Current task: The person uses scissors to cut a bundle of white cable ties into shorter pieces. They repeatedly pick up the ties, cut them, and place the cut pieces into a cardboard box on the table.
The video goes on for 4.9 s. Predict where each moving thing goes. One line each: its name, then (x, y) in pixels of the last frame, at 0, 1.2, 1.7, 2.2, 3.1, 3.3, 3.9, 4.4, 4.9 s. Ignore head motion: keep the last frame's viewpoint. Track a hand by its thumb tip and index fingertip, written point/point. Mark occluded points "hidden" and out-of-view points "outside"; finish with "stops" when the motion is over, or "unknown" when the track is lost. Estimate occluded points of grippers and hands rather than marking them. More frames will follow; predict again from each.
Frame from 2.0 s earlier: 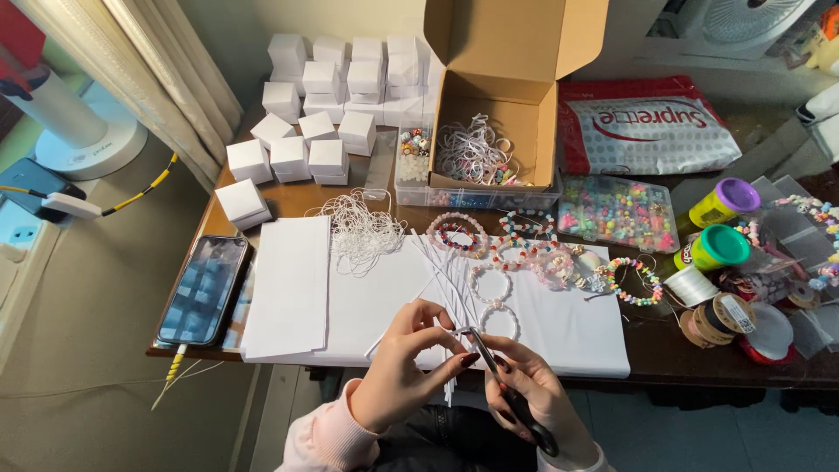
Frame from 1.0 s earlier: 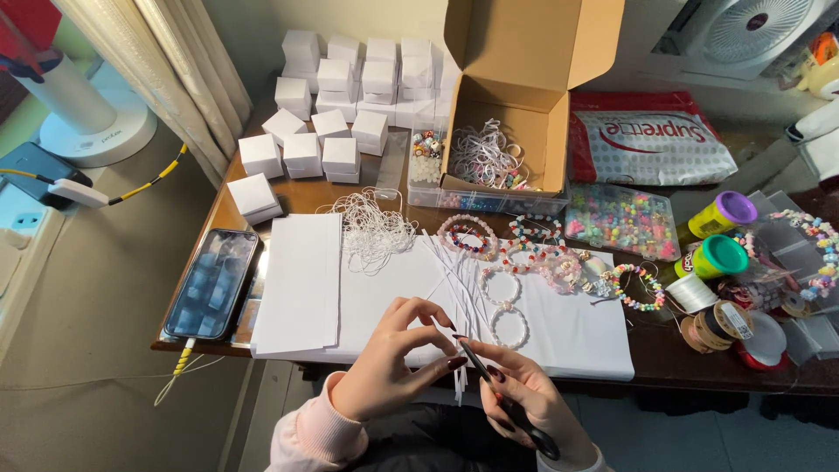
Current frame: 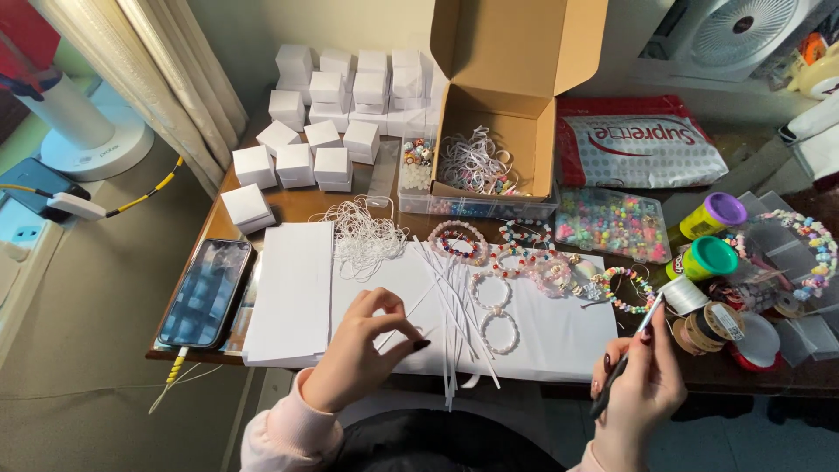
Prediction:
black scissors: (619, 366) (537, 403) (535, 370) (557, 372) (548, 384) (531, 387) (510, 391) (508, 389) (504, 400)
thin white strip: (417, 336) (498, 352) (489, 328) (452, 283) hidden hidden hidden hidden hidden
left hand: (424, 342)/(420, 342) (503, 345)/(503, 339) (452, 351)/(450, 345) (447, 279)/(447, 275) (431, 290)/(400, 272) (412, 310)/(396, 306) (407, 309)/(399, 311) (410, 309)/(402, 308) (418, 282)/(415, 271)
right hand: (639, 335)/(657, 302) (526, 372)/(513, 320) (535, 348)/(535, 319) (556, 350)/(556, 313) (545, 358)/(534, 322) (525, 361)/(515, 326) (503, 362)/(492, 327) (503, 362)/(493, 327) (493, 375)/(479, 341)

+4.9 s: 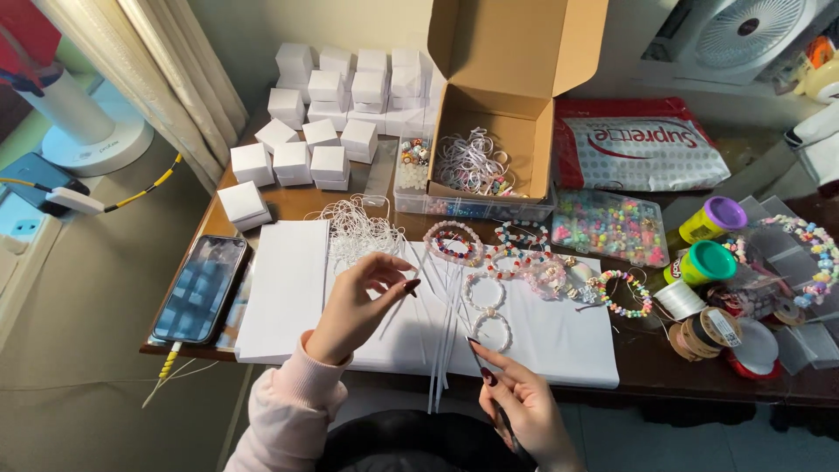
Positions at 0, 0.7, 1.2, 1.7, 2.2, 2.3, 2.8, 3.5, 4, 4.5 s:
black scissors: (497, 403) (488, 404) (468, 397) (556, 387) (507, 418) (507, 421) (495, 424) (474, 407) (468, 405) (601, 379)
thin white strip: (408, 288) (476, 347) (439, 385) (424, 340) (449, 387) (453, 395) (428, 397) (429, 360) (429, 353) (409, 323)
left hand: (412, 283)/(409, 272) (446, 363)/(443, 364) (427, 362)/(421, 363) (413, 343)/(405, 349) (435, 360)/(438, 363) (437, 366)/(438, 368) (422, 368)/(428, 368) (396, 363)/(407, 348) (424, 366)/(420, 359) (421, 326)/(411, 322)
right hand: (486, 377)/(473, 343) (481, 382)/(464, 347) (462, 383)/(448, 350) (556, 354)/(563, 314) (492, 394)/(462, 373) (491, 401)/(463, 390) (479, 400)/(452, 383) (467, 383)/(447, 354) (462, 386)/(447, 357) (613, 355)/(632, 325)

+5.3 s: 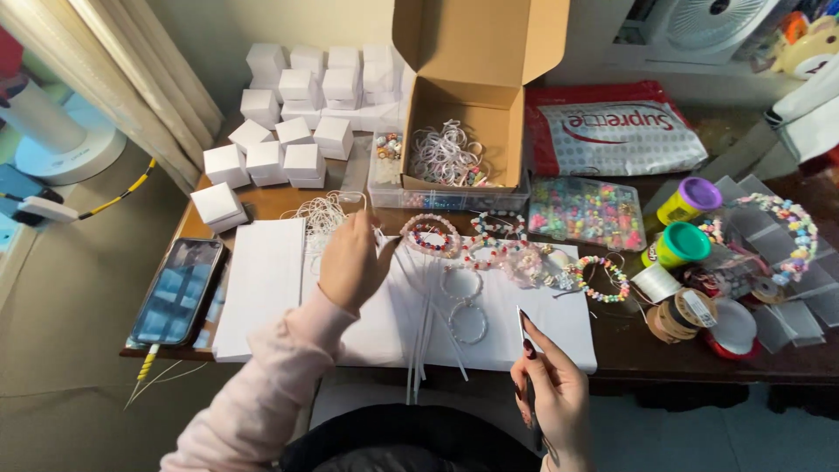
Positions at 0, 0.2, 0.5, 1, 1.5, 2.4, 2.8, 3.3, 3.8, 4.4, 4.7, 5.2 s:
black scissors: (530, 378) (506, 381) (503, 386) (477, 396) (456, 403) (482, 365) (491, 393) (475, 417) (459, 416) (451, 396) (478, 381) (545, 370)
thin white strip: hidden hidden hidden (408, 308) (427, 367) (435, 335) (390, 349) (417, 394) (394, 374) (412, 351) (427, 343) (407, 296)
left hand: (394, 242)/(378, 223) (401, 293)/(369, 276) (389, 286)/(380, 287) (410, 316)/(401, 312) (407, 360)/(401, 360) (399, 360)/(388, 362) (382, 342)/(380, 340) (387, 363)/(400, 367) (375, 352)/(394, 345) (398, 358)/(396, 362) (397, 367)/(391, 372) (402, 288)/(397, 287)
right hand: (528, 354)/(523, 317) (501, 353)/(494, 318) (499, 356)/(491, 321) (469, 369)/(449, 329) (441, 374)/(426, 339) (492, 349)/(494, 315) (480, 374)/(463, 328) (455, 392)/(429, 379) (436, 395)/(414, 378) (443, 375)/(427, 349) (474, 362)/(462, 328) (546, 347)/(552, 311)

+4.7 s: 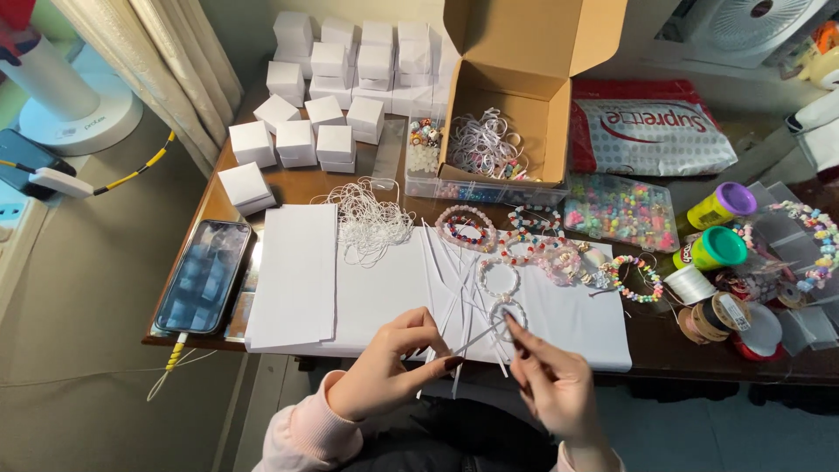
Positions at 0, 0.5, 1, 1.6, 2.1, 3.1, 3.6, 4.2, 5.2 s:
black scissors: (527, 376) (592, 367) (582, 380) (559, 382) (541, 379) (512, 398) (523, 392) (549, 367) (522, 413)
thin white strip: (478, 337) (459, 288) hidden hidden hidden hidden hidden hidden hidden
thin white strip: hidden hidden hidden hidden (452, 290) (432, 315) (488, 344) (504, 334) (467, 379)
left hand: (456, 362)/(446, 366) (454, 281)/(447, 279) (476, 132)/(472, 123) (442, 310)/(429, 309) (437, 306)/(427, 307) (438, 331)/(427, 328) (474, 359)/(468, 358) (476, 356)/(462, 356) (471, 365)/(487, 357)
right hand: (522, 357)/(510, 323) (594, 344)/(600, 308) (580, 352)/(571, 315) (553, 347)/(542, 312) (535, 349)/(524, 314) (500, 379)/(477, 337) (513, 368)/(494, 327) (546, 353)/(548, 322) (502, 386)/(475, 374)

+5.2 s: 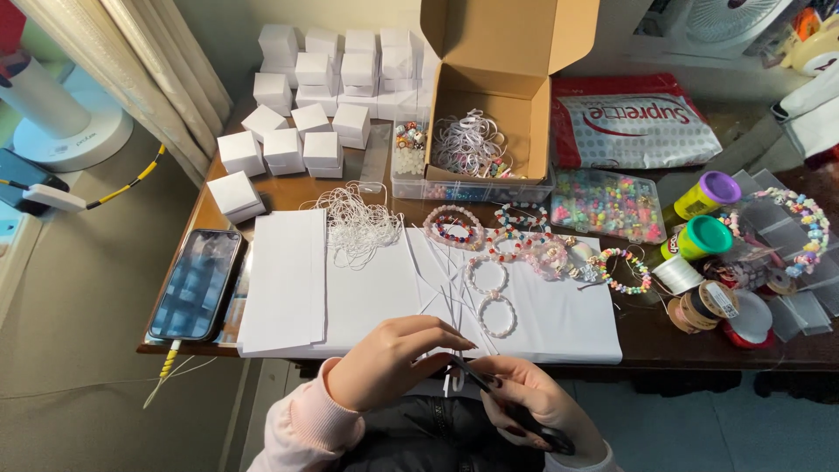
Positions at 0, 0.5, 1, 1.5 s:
black scissors: (511, 406) (494, 392) (493, 375) (612, 359)
thin white strip: (454, 374) (446, 350) (457, 367) (444, 294)
left hand: (452, 358)/(469, 349) (447, 358)/(444, 349) (446, 354)/(443, 353) (430, 277)/(428, 281)
right hand: (490, 380)/(464, 370) (484, 367)/(460, 344) (488, 359)/(474, 328) (622, 332)/(637, 303)

